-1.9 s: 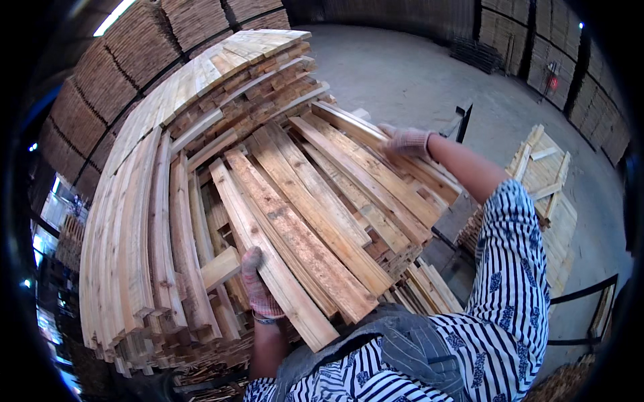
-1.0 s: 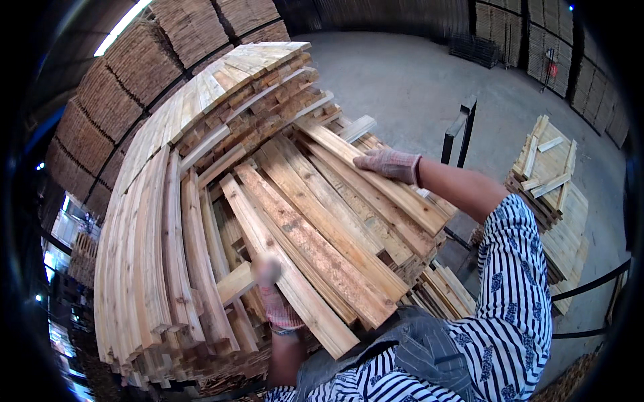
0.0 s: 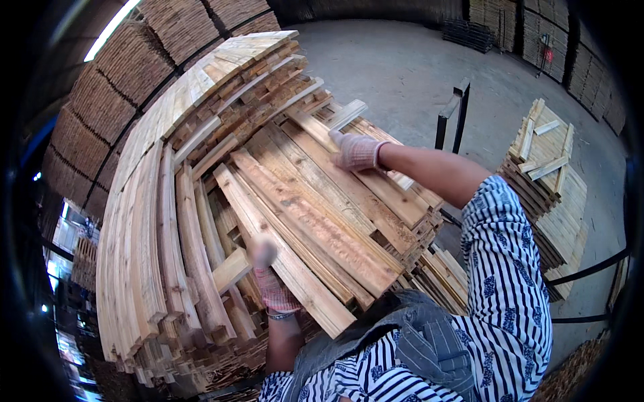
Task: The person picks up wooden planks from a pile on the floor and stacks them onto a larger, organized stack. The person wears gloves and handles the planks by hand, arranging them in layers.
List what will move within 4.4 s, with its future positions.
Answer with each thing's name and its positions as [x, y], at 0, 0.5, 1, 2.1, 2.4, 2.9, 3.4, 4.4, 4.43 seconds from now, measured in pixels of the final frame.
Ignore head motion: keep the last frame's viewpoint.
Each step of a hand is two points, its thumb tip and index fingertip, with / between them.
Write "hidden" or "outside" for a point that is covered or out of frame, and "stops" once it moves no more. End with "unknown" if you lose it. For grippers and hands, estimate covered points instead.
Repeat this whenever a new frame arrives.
bundle of pale wooden planks: [286, 246] [295, 238] [287, 245] [300, 241] [298, 237] [304, 236] [301, 224] [309, 234] [310, 234]
rough reddish wooden plank: [314, 221] [317, 215] [311, 229] [375, 154] stops
brown wooden plank: [302, 239] [305, 231] hidden [317, 226] [317, 224] [318, 224] [364, 223] [389, 146] [392, 147]
left hand: [263, 246]/[275, 229] [273, 241]/[285, 221] [281, 243]/[295, 224] [274, 241]/[282, 224] [268, 239]/[281, 226] [284, 234]/[292, 217] [311, 240]/[323, 226] [300, 225]/[307, 216] [301, 224]/[308, 215]
right hand: [334, 160]/[338, 134] [321, 163]/[335, 143] [281, 221]/[306, 199] [356, 140]/[363, 141] [352, 145]/[354, 122] [322, 162]/[336, 131] [320, 207]/[333, 172] [360, 139]/[366, 131] [362, 139]/[363, 127]

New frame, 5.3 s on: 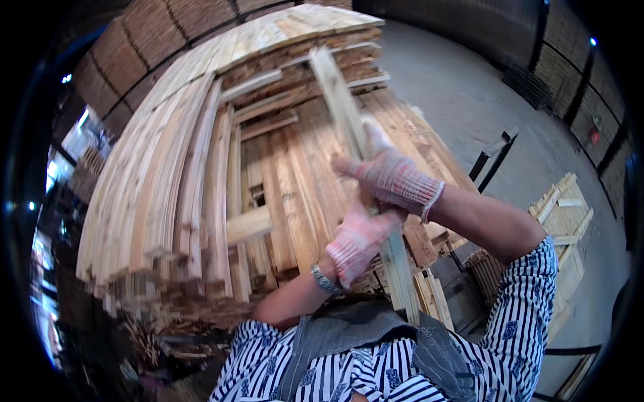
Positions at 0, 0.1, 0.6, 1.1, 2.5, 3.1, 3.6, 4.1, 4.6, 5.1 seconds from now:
bundle of pale wooden planks: [367, 176] [368, 160] [366, 89] [332, 141] [335, 117] [335, 117] [335, 117] hidden hidden hidden
bundle of weathered wooden planks: hidden hidden hidden hidden hidden hidden hidden [388, 328] [388, 328] [373, 330]
left hand: [398, 204]/[383, 184] [408, 195]/[379, 159] [343, 274]/[337, 240] [345, 271]/[336, 249] [342, 273]/[340, 250] [343, 279]/[345, 257] [337, 268]/[341, 250] [365, 334]/[372, 327] [367, 323]/[368, 332] [375, 320]/[368, 328]
right hand: [342, 154]/[366, 122] [339, 134]/[357, 93] [339, 76]/[348, 25] [365, 148]/[339, 131] [474, 202]/[491, 190] [448, 199]/[471, 200] [420, 206]/[452, 207] [364, 361]/[361, 363] [407, 359]/[405, 366] [380, 363]/[383, 364]

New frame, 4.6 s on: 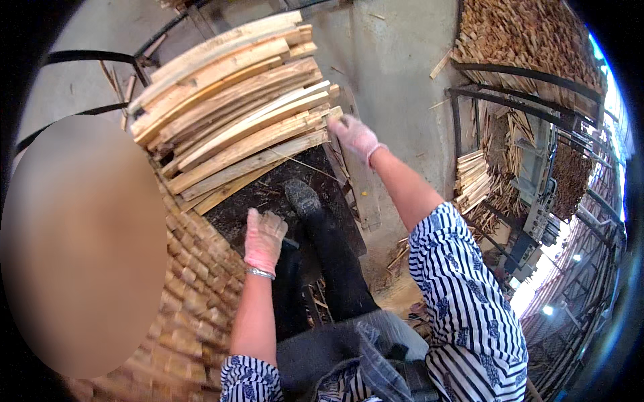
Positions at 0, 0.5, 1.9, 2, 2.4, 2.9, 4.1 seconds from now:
bundle of weathered wooden planks: [257, 166] [263, 180] [251, 182] [245, 193] [305, 263] [297, 257] hidden
left hand: [248, 218]/[267, 211] [244, 183]/[262, 181] [253, 185]/[267, 175] [253, 193]/[268, 182] [289, 250]/[311, 240] [279, 235]/[290, 235] unknown
right hand: [327, 121]/[340, 116] [328, 156]/[331, 144] [270, 166]/[273, 158] [266, 172]/[273, 167] [297, 243]/[304, 235] [276, 223]/[280, 229] unknown

